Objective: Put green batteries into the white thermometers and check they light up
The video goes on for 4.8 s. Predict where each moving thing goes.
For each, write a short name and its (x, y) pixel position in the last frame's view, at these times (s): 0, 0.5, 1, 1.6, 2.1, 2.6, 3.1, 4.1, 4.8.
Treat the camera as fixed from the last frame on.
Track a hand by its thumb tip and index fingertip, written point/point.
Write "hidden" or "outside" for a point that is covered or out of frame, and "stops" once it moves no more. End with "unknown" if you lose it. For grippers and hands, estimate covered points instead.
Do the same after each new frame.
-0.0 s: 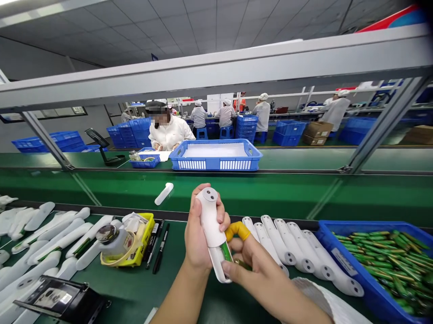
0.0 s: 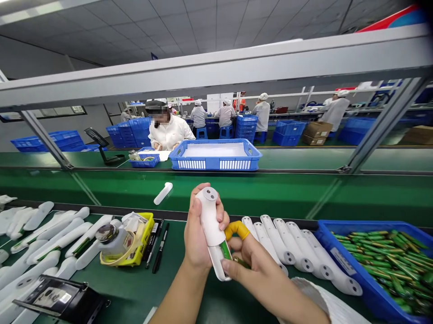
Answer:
white thermometer: (213, 232) (210, 228) (203, 230) (244, 214) (251, 224) (273, 219) (236, 207) (231, 205) (231, 205)
white thermometer: (250, 228) (250, 228) (250, 228) (250, 228) (250, 228) (250, 228) (250, 228) (250, 228) (262, 228)
pair of green batteries: (229, 255) (238, 251) (221, 245) hidden hidden hidden hidden hidden hidden
left hand: (197, 194)/(206, 188) (191, 195)/(198, 186) (184, 203)/(188, 195) (234, 203)/(231, 187) (231, 233)/(237, 208) (250, 224)/(249, 199) (222, 201)/(228, 198) (250, 239)/(253, 227) (233, 219)/(225, 201)
right hand: (220, 256)/(221, 252) (247, 233)/(243, 230) (222, 260)/(219, 239) (249, 226)/(241, 239) (252, 235)/(250, 255) (257, 221)/(251, 239) (302, 196)/(293, 197) (328, 231)/(330, 233) (328, 223)/(331, 225)

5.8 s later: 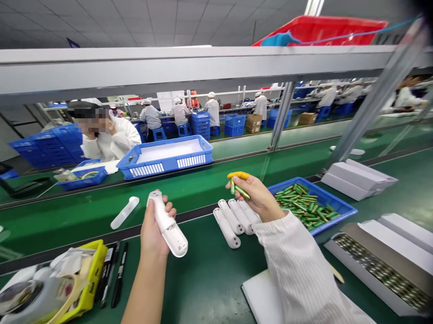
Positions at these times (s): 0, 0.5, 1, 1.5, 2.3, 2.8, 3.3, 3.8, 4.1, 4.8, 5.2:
white thermometer: (168, 225) (150, 232) (123, 236) (105, 243) (127, 238) (149, 228) (157, 228) (168, 227) (164, 221) (164, 221) (171, 223)
pair of green batteries: (238, 189) (181, 238) (167, 243) (181, 242) (180, 244) (187, 230) (185, 230) (191, 232) (188, 226) hidden hidden
left hand: (155, 198)/(159, 192) (151, 198)/(164, 199) (129, 202)/(139, 195) (128, 206)/(136, 194) (129, 205)/(139, 194) (132, 200)/(143, 195) (147, 198)/(155, 196) (166, 200)/(167, 193) (153, 200)/(156, 196) (160, 221)/(174, 198) (167, 227)/(182, 200)
right hand: (231, 177)/(230, 178) (183, 228)/(183, 226) (168, 264)/(172, 262) (171, 254)/(180, 248) (173, 257)/(179, 245) (198, 218)/(192, 211) (196, 210)/(192, 215) (185, 236)/(188, 225) (181, 243)/(175, 219) (185, 223)/(181, 223) (190, 223)/(192, 236)

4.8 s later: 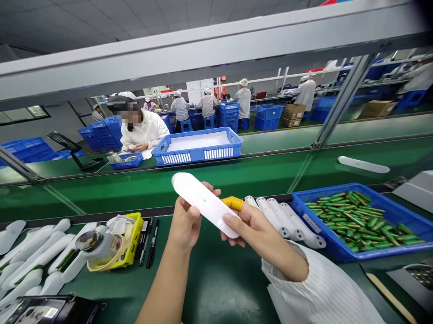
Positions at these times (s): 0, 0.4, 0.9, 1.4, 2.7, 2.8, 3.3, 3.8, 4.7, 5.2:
white thermometer: (206, 205) (214, 208) (203, 194) (198, 197) (127, 197) stops
white thermometer: (250, 224) (250, 224) (250, 224) (250, 224) (233, 212) (227, 208) (195, 212) hidden hidden hidden
pair of green batteries: hidden hidden hidden hidden (305, 184) (294, 179) (215, 237) (222, 237) hidden hidden
left hand: (198, 205)/(208, 186) (204, 212)/(216, 189) (202, 186)/(210, 188) (201, 204)/(198, 194) (224, 214)/(223, 200) (218, 195)/(213, 183) (179, 184)/(186, 174) (179, 187)/(189, 181) (188, 189)/(195, 175) (202, 210)/(212, 191)
right hand: (220, 212)/(212, 211) (224, 212)/(224, 226) (294, 170)/(283, 175) (305, 207)/(305, 204) (304, 184)/(300, 179) (291, 177)/(289, 167) (214, 243)/(209, 249) (218, 227)/(228, 222) (227, 211)/(225, 198) (226, 210)/(218, 218)

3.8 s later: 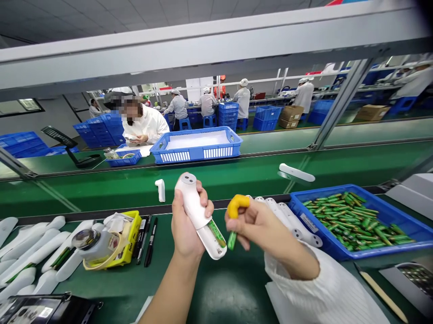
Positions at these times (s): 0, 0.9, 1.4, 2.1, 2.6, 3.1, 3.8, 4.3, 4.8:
white thermometer: (201, 217) (215, 196) (217, 206) (228, 197) (200, 194) (197, 183) (207, 186) stops
white thermometer: (296, 172) (296, 172) (296, 172) (296, 172) (296, 172) (296, 172) (296, 172) (293, 173) (361, 176)
pair of green batteries: hidden hidden hidden hidden hidden hidden hidden (377, 177) (343, 169)
left hand: (182, 186)/(191, 179) (190, 188)/(197, 174) (205, 209)/(214, 190) (223, 194)/(225, 187) (200, 202)/(194, 187) (198, 197)/(192, 188) (226, 201)/(227, 194) (251, 184)/(245, 180) (244, 190)/(230, 179)
right hand: (220, 226)/(230, 221) (228, 210)/(227, 197) (229, 209)/(220, 217) (233, 200)/(236, 217) unknown

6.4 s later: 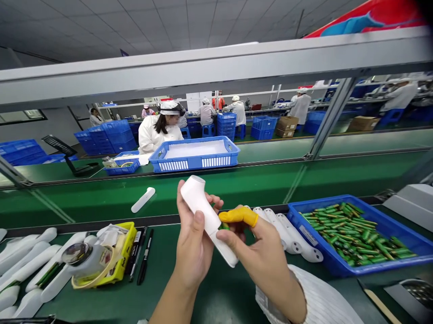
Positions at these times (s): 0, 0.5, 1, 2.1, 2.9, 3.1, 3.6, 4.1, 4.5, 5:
white thermometer: (208, 221) (211, 208) (206, 217) (194, 207) (196, 199) stops
white thermometer: (255, 226) (255, 226) (255, 226) (255, 226) (255, 226) (255, 226) (243, 221) (190, 217) (183, 222) (189, 224)
pair of green batteries: (225, 229) hidden hidden hidden (195, 204) stops
pair of green batteries: hidden hidden hidden hidden hidden hidden (307, 189) (232, 213) (210, 250) (201, 236)
left hand: (199, 206)/(185, 184) (204, 204)/(204, 185) (195, 228)/(206, 205) (193, 210)/(190, 199) (188, 209)/(182, 196) (218, 216)/(219, 202) (243, 240)/(246, 235) (179, 191)/(181, 181) (163, 194)/(170, 181) (169, 194)/(177, 185)
right hand: (213, 234)/(217, 223) (218, 217)/(215, 213) (217, 228)/(214, 239) (293, 206)/(297, 212) (301, 222)/(297, 219) (303, 217)/(299, 216) (305, 184)/(304, 183) (240, 205)/(236, 209) (211, 253)/(213, 262) (206, 251)/(203, 255)

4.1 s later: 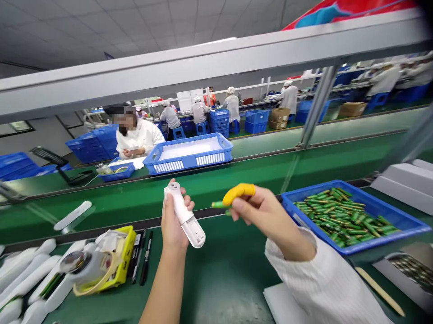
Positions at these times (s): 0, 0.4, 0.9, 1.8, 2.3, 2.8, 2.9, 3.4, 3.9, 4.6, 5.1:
white thermometer: (185, 215) (175, 222) (180, 223) (191, 219) (194, 218) (196, 201) (196, 199) (187, 218) (198, 214) (185, 202) (183, 197)
pair of green batteries: (221, 207) (204, 244) (192, 232) (214, 229) (218, 232) hidden hidden hidden hidden hidden hidden
left hand: (171, 191)/(173, 181) (154, 196)/(160, 182) (161, 195)/(168, 186) (170, 196)/(180, 188) (176, 197)/(173, 188) (174, 197)/(182, 179) (187, 197)/(188, 178) (184, 223)/(197, 202) (190, 215)/(205, 190) (189, 209)/(181, 196) (192, 207)/(183, 197)
right hand: (228, 198)/(225, 203) (205, 247)/(207, 255) (198, 246)/(196, 249) (217, 210)/(218, 209) (207, 218)/(210, 216) (214, 212)/(211, 200) (213, 211)/(211, 201) (206, 221)/(209, 233) (207, 215)/(214, 231) (299, 201)/(303, 205) (290, 208)/(291, 205)

